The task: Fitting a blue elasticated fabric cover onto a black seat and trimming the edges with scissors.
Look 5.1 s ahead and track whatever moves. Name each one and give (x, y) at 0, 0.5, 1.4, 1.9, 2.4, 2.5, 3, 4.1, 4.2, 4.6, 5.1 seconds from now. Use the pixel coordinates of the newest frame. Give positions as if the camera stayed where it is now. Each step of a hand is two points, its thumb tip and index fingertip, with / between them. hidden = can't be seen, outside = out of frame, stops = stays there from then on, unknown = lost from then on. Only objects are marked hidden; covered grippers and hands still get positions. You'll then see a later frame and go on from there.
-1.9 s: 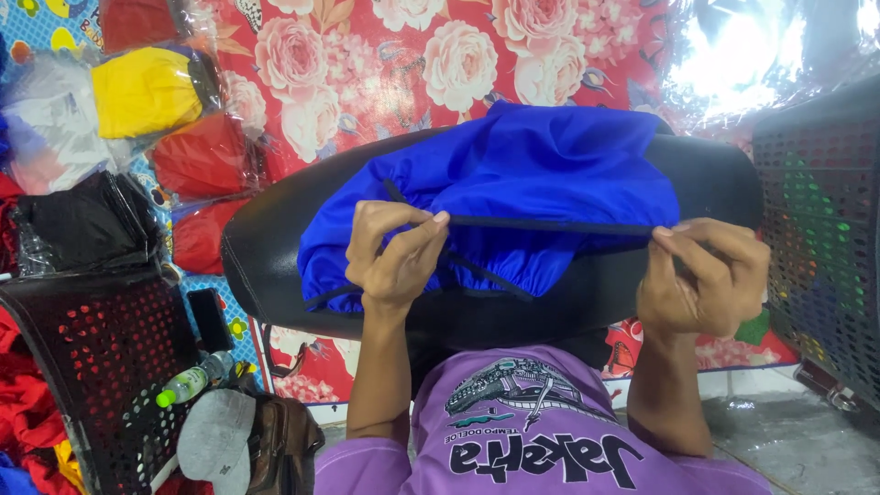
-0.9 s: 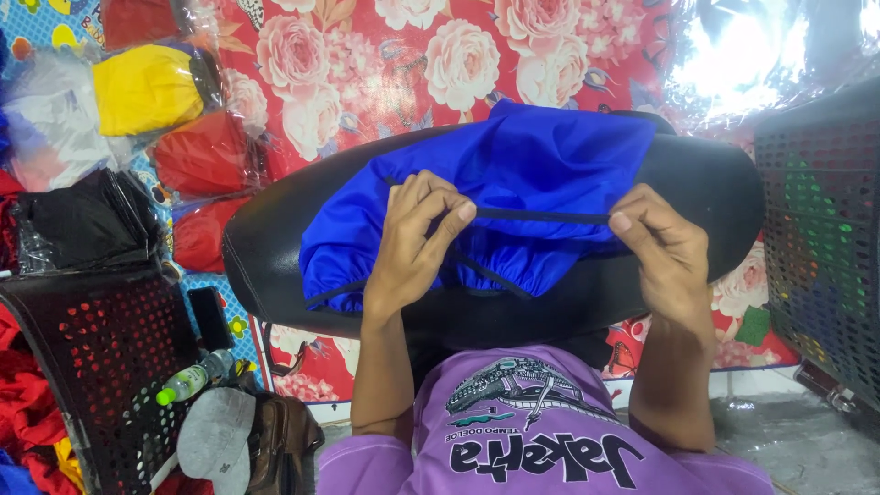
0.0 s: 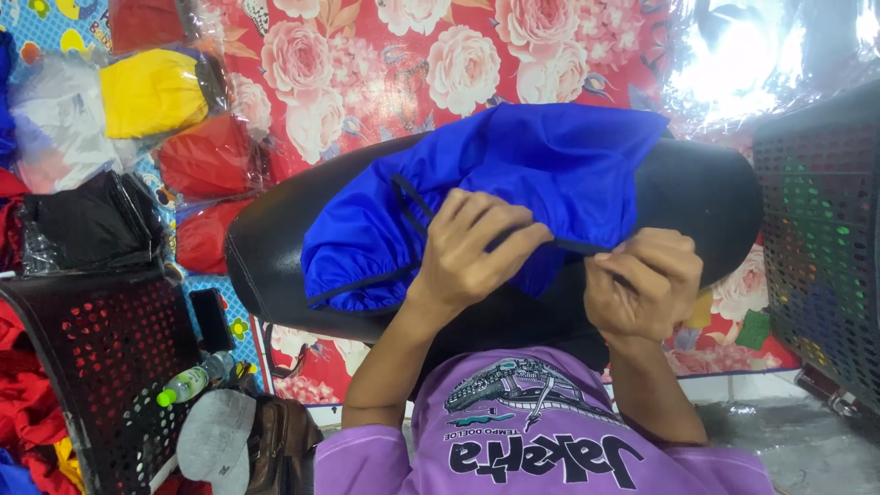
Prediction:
blue elasticated fabric seat cover: (492, 182) (573, 172) (529, 194) (530, 196) (537, 197) (538, 197) (539, 200) (526, 191) (530, 189) (535, 186) (541, 186)
left hand: (543, 227)/(545, 229) (430, 219)/(430, 239) (413, 242)/(400, 263) (417, 250)/(407, 262) (454, 260)/(442, 246) (463, 256)/(456, 233) (423, 220)/(419, 242) (489, 238)/(505, 234) (464, 224)/(497, 231) (544, 240)/(549, 243) (488, 204)/(483, 217)
right hand: (611, 231)/(607, 258) (736, 218)/(714, 244) (550, 235)/(570, 234) (642, 215)/(628, 241) (640, 218)/(632, 223) (606, 221)/(604, 213) (616, 219)/(614, 237) (613, 237)/(602, 256) (605, 236)/(595, 258) (576, 237)/(580, 252) (593, 252)/(593, 254)

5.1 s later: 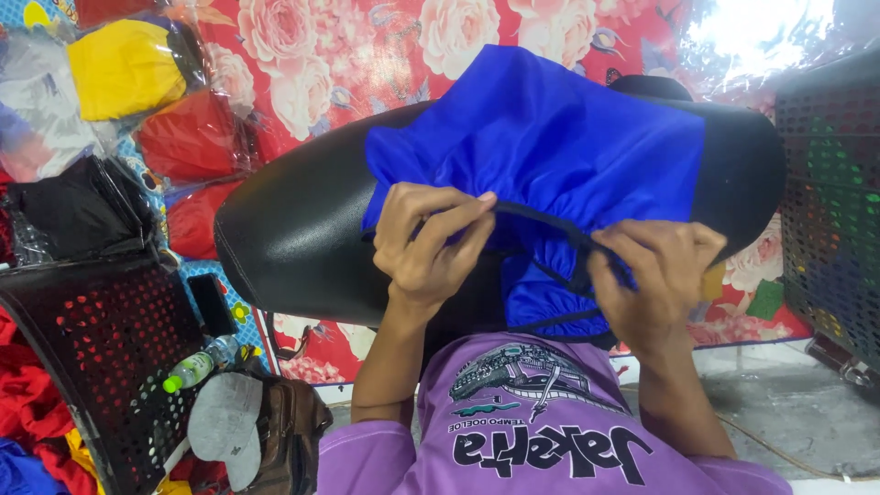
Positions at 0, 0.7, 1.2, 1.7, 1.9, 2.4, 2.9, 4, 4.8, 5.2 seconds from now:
blue elasticated fabric seat cover: (547, 165) (546, 179) (540, 174) (538, 178) (535, 177) (536, 174) (526, 168) (511, 157) (510, 163) (497, 160)
left hand: (489, 188)/(484, 205) (435, 207)/(438, 223) (466, 203)/(467, 209) (448, 192)/(440, 217) (453, 196)/(448, 214) (435, 217)/(449, 226) (557, 233)/(561, 231) (461, 219)/(458, 228) (458, 214)/(458, 230) (491, 234)/(490, 224)
right hand: (603, 234)/(604, 238) (696, 179)/(697, 208) (581, 245)/(596, 179) (644, 179)/(610, 215) (638, 187)/(615, 228) (665, 196)/(650, 226) (617, 209)/(616, 236) (701, 185)/(700, 216) (675, 201)/(670, 228) (613, 221)/(620, 216)

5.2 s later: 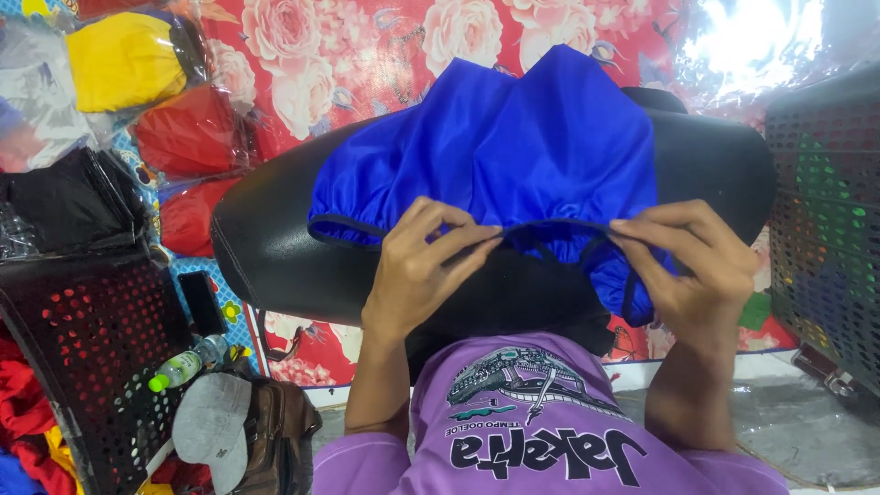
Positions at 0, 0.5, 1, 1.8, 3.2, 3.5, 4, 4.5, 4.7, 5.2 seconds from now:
blue elasticated fabric seat cover: (502, 162) (492, 165) (505, 161) (508, 167) (504, 166) (525, 165) (519, 153) (525, 159) (524, 159) (515, 162)
left hand: (493, 235)/(494, 225) (541, 260)/(505, 248) (542, 223)/(565, 226) (507, 207)/(509, 207) (506, 212)/(526, 215) (577, 249)/(571, 219) (545, 199)/(562, 190) (565, 212)/(570, 218) (537, 205)/(550, 214) (513, 199)/(519, 205)
right hand: (613, 225)/(621, 220) (648, 218)/(642, 245) (649, 215)/(638, 250) (749, 204)/(717, 228) (693, 220)/(682, 243) (703, 228)/(711, 267) (677, 226)/(667, 259) (692, 218)/(678, 249) (696, 217)/(679, 248) (736, 202)/(724, 236)

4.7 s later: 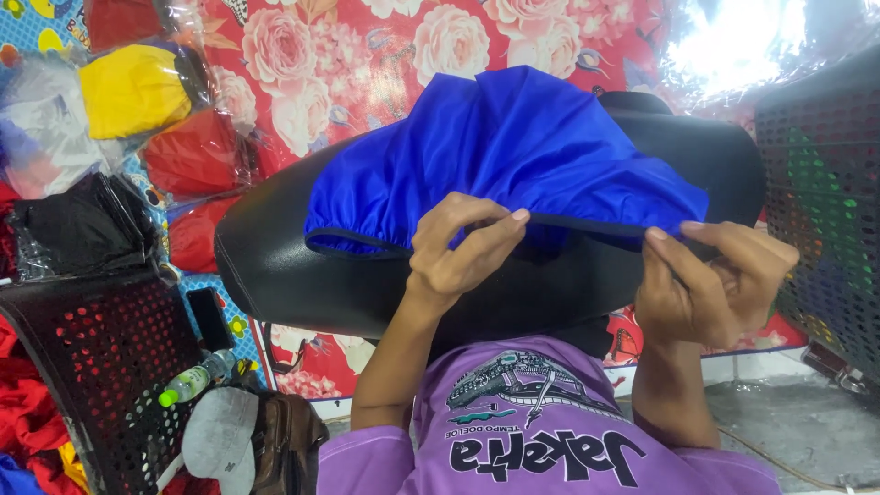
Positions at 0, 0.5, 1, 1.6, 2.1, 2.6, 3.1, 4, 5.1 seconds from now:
blue elasticated fabric seat cover: (498, 162) (490, 166) (479, 159) (479, 165) (492, 165) (497, 164) (492, 162) (489, 159) (526, 159)
left hand: (514, 206)/(523, 213) (490, 201)/(494, 206) (522, 211)/(519, 207) (506, 202)/(503, 205) (492, 219)/(493, 229) (550, 224)/(551, 227) (465, 202)/(461, 217) (451, 203)/(443, 214) (468, 245)/(398, 181)
right hand: (667, 210)/(652, 241) (708, 194)/(696, 227) (615, 211)/(620, 219) (647, 201)/(650, 207) (655, 220)/(644, 241) (653, 217)/(643, 240) (655, 200)/(648, 218) (635, 204)/(646, 209) (722, 200)/(752, 150)

